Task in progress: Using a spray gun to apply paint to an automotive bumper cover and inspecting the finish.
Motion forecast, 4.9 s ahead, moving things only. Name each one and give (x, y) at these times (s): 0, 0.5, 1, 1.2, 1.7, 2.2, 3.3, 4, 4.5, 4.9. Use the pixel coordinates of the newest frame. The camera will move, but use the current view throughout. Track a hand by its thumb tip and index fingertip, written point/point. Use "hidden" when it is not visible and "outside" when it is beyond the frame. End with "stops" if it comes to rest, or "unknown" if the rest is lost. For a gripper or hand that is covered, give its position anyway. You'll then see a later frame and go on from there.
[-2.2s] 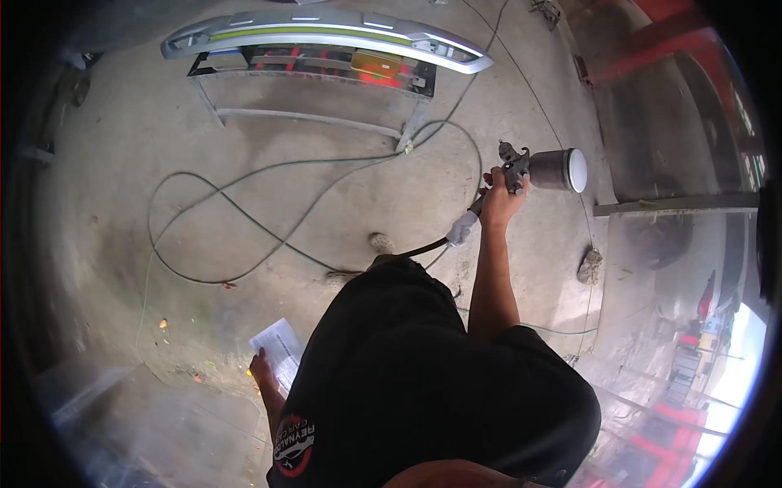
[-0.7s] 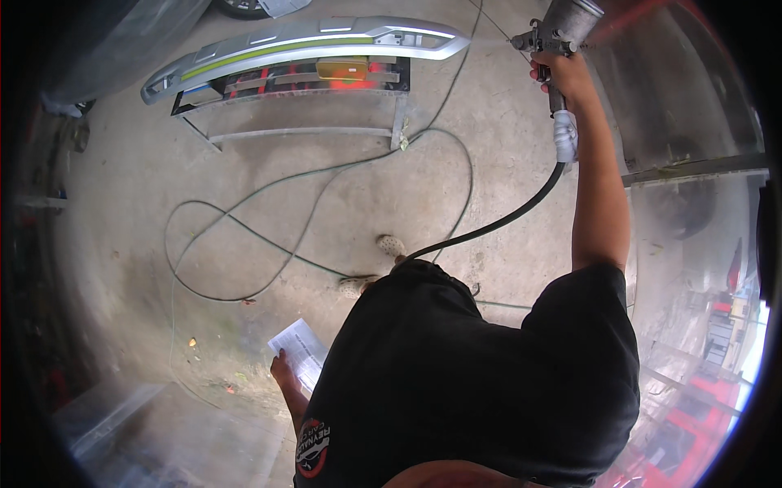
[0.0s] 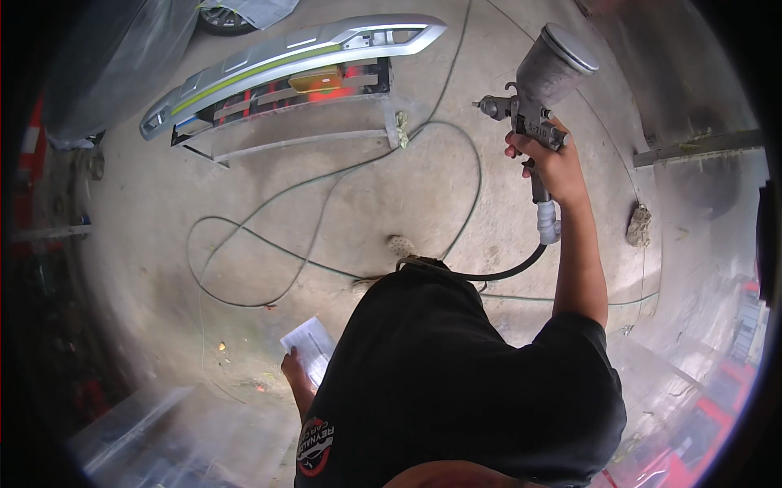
metal paint spray gun: (529, 111) (557, 89) (449, 36) (412, 30) (353, 28) (173, 91) (112, 97) (103, 94) (83, 137) (96, 167)
folded newspaper sheet: (312, 348) (318, 352) (321, 350) (307, 343) (282, 356) (294, 371) (223, 347) (188, 333) (166, 330) (169, 332)
spray gun air hose: (501, 274) (505, 250) (442, 236) (405, 237) (341, 241) (244, 241) (163, 200) (151, 215) (126, 232) (127, 266)
round paint cup lid: (571, 46) (613, 47) outside outside outside (148, 39) hidden hidden hidden (76, 143)
left hand: (294, 343)/(297, 350) (302, 352)/(305, 356) (308, 348)/(313, 355) (292, 344)/(298, 349) (263, 352)/(273, 356) (279, 374)/(287, 376) (207, 349)/(214, 348) (175, 329)/(182, 333) (153, 324)/(159, 326) (156, 327)/(163, 330)
right hand: (520, 136)/(520, 123) (542, 107)/(543, 96) (435, 55)/(440, 48) (399, 52)/(404, 45) (340, 56)/(346, 41) (175, 110)/(179, 101) (113, 110)/(117, 103) (107, 108)/(114, 103) (86, 146)/(91, 140) (100, 175)/(105, 171)

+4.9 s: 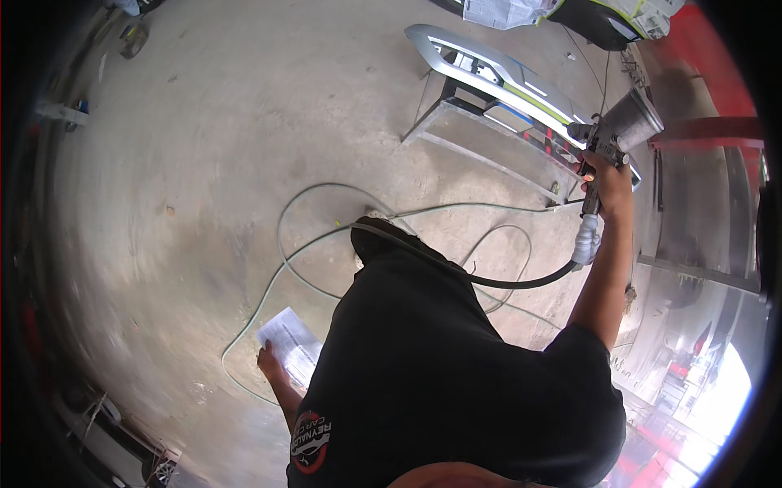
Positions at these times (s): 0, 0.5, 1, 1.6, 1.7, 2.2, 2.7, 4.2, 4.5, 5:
metal paint spray gun: (605, 143) (582, 155) (569, 116) (494, 62) (469, 51) (394, 27) (449, 52) (572, 162) (572, 178) (537, 164)
folded newspaper sheet: (292, 344) (242, 247) (209, 190) (179, 138) (178, 138) (162, 161) (175, 141) (220, 95) (221, 90) (249, 76)
spray gun air hose: (507, 284) (469, 265) (417, 221) (295, 155) (278, 149) (234, 132) (272, 123) (439, 161) (445, 167) (436, 185)
round paint cup lid: (648, 110) (636, 135) (626, 95) (580, 37) (562, 21) outside (547, 38) (635, 182) (633, 203) (600, 181)
left hand: (266, 335)/(271, 339) (220, 219)/(225, 225) (199, 160)/(202, 168) (178, 107)/(179, 115) (178, 107)/(179, 115) (157, 136)/(159, 145) (174, 114)/(174, 122) (221, 75)/(208, 90) (220, 71)/(209, 85) (250, 56)/(244, 64)
right hand: (588, 147)/(584, 146) (564, 160)/(566, 162) (546, 115)/(549, 121) (458, 62)/(475, 72) (438, 53)/(456, 59) (360, 32)/(392, 23) (417, 51)/(455, 46) (555, 152)/(576, 155) (556, 167)/(577, 172) (521, 162)/(543, 162)

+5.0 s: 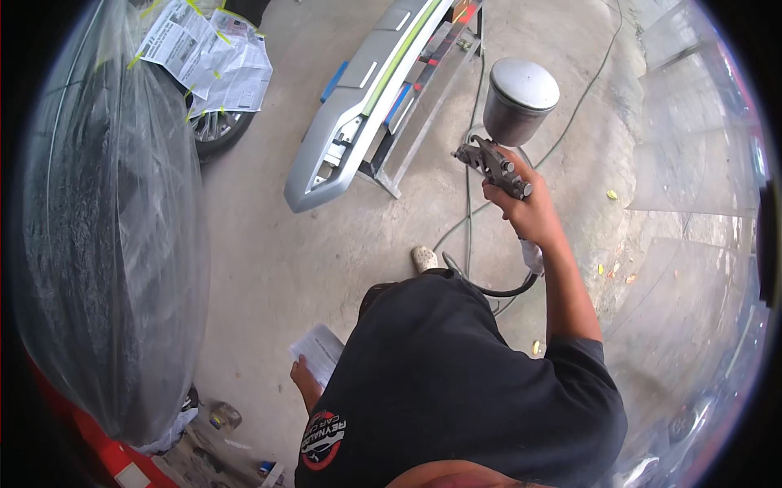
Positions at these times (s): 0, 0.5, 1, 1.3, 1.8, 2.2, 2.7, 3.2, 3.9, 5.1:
metal paint spray gun: (492, 161) (481, 74) (489, 10) (443, 16) outside outside (513, 5) outside outside (457, 304)
folded newspaper sheet: (319, 353) (319, 332) (291, 319) (294, 317) (306, 314) (298, 301) (290, 286) (285, 274) (295, 292) (299, 314)
spray gun air hose: (499, 293) (468, 245) (459, 172) (449, 188) (480, 109) (512, 115) (540, 122) (523, 96) (543, 114) (492, 384)
round paint cup lid: (524, 84) outside outside outside outside outside outside outside outside (496, 275)
left hand: (301, 351)/(307, 355) (299, 327)/(304, 333) (270, 311)/(276, 315) (273, 310)/(278, 314) (287, 314)/(292, 320) (279, 297)/(286, 308) (271, 281)/(278, 291) (264, 268)/(271, 273) (277, 287)/(285, 297) (316, 252)/(332, 243)
right hand: (490, 186)/(489, 148) (467, 93)/(470, 62) (472, 25)/(482, 3) (435, 32)/(443, 23) outside outside (514, 15)/(510, 9) outside outside (442, 319)/(464, 292)

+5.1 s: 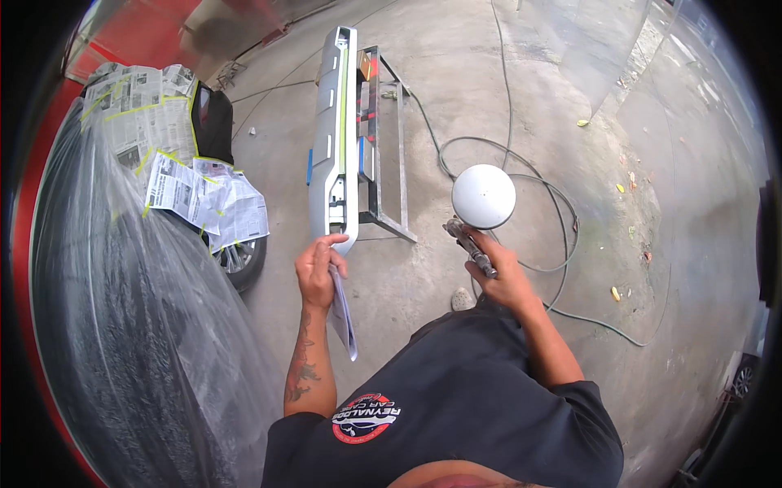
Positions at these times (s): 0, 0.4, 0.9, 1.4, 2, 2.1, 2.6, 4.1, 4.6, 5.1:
metal paint spray gun: (472, 240) (495, 344) (502, 402) (504, 403) (507, 406) (507, 405) (512, 399) (471, 301) (419, 327) (425, 317)
folded newspaper sheet: (342, 310) (412, 346) (424, 403) (447, 437) (450, 427) (440, 415) (451, 406) (377, 369) (365, 324) (378, 318)
spray gun air hose: (556, 293) (563, 347) (560, 402) (558, 383) (553, 392) (557, 392) (557, 394) (445, 354) (415, 348) (411, 334)
round paint cup lid: (483, 195) (511, 328) (505, 394) (509, 409) (522, 413) (522, 407) (529, 406) (509, 243) (417, 280) (427, 268)
left hand: (332, 245)/(343, 237) (500, 354)/(514, 298) (498, 410)/(512, 372) (498, 424)/(516, 386) (509, 424)/(532, 393) (507, 420)/(531, 390) (510, 417)/(548, 388) (361, 355)/(362, 354) (354, 322)/(352, 320) (363, 315)/(362, 312)
right hand: (470, 263)/(469, 225) (502, 362)/(497, 332) (508, 416)/(502, 393) (511, 417)/(504, 395) (508, 413)/(503, 392) (508, 414)/(503, 392) (511, 411)/(509, 388) (463, 324)/(466, 292) (427, 344)/(409, 318) (434, 333)/(416, 307)

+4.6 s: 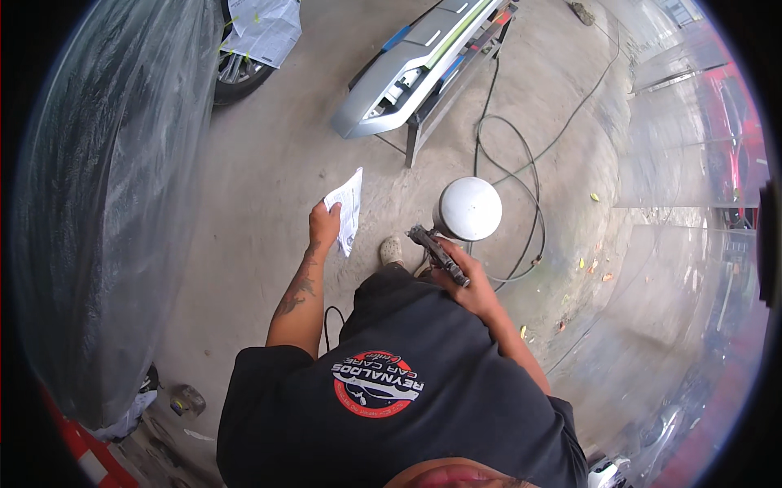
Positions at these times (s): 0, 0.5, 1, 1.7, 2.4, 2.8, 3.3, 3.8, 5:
metal paint spray gun: (440, 250) (450, 244) (496, 230) (429, 248) (502, 226) (479, 227) (433, 231) (452, 203) (517, 152)
folded newspaper sheet: (346, 210) (361, 213) (337, 274) (347, 261) (341, 271) (335, 264) (337, 270) (330, 279) (314, 204)
spray gun air hose: (422, 267) (424, 252) (431, 260) (412, 264) (429, 265) (432, 263) (478, 254) (421, 247) (445, 181)
round paint cup lid: (470, 209) (485, 205) (556, 206) (464, 211) (562, 211) (534, 201) (468, 185) (492, 156) (573, 148)
left hand: (338, 201)/(335, 197) (349, 199)/(348, 196) (330, 262)/(328, 257) (339, 249)/(333, 250) (334, 260)/(329, 260) (330, 257)/(324, 255) (331, 263)/(325, 261) (325, 272)/(319, 272) (308, 189)/(301, 189)
right hand: (436, 271)/(436, 236) (447, 264)/(448, 230) (477, 244)/(493, 216) (426, 270)/(427, 234) (481, 236)/(501, 213) (460, 242)/(478, 214) (423, 252)/(432, 217) (436, 220)/(447, 191) (499, 151)/(511, 147)

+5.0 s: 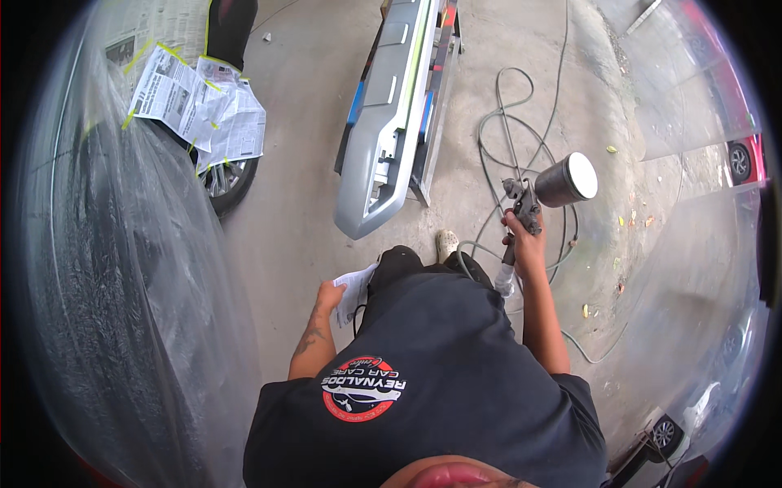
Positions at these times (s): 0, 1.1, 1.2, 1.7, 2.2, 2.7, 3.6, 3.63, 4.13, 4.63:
metal paint spray gun: (525, 203) (424, 382) (413, 398) (368, 429) (286, 409) (269, 423) (280, 454) stops
folded newspaper sheet: (354, 292) (316, 282) (307, 293) (270, 299) (246, 291) (245, 298) (236, 314) stops
spray gun air hose: (464, 262) (369, 370) (360, 378) (323, 391) (262, 384) (248, 396) (258, 396) stops
round paint cup lid: (582, 176) (472, 407) (457, 425) (401, 465) (314, 444) (290, 457) (284, 481) stops
left hand: (343, 282)/(337, 281) (306, 277)/(305, 272) (298, 288)/(297, 282) (269, 291)/(269, 283) (241, 286)/(242, 278) (242, 293)/(245, 286) (232, 309)/(234, 302) stops
right hand: (507, 212)/(517, 196) (407, 379)/(424, 372) (399, 393)/(413, 387) (357, 424)/(374, 421) (275, 403)/(292, 403) (260, 416)/(275, 419) (278, 449)/(286, 448) stops

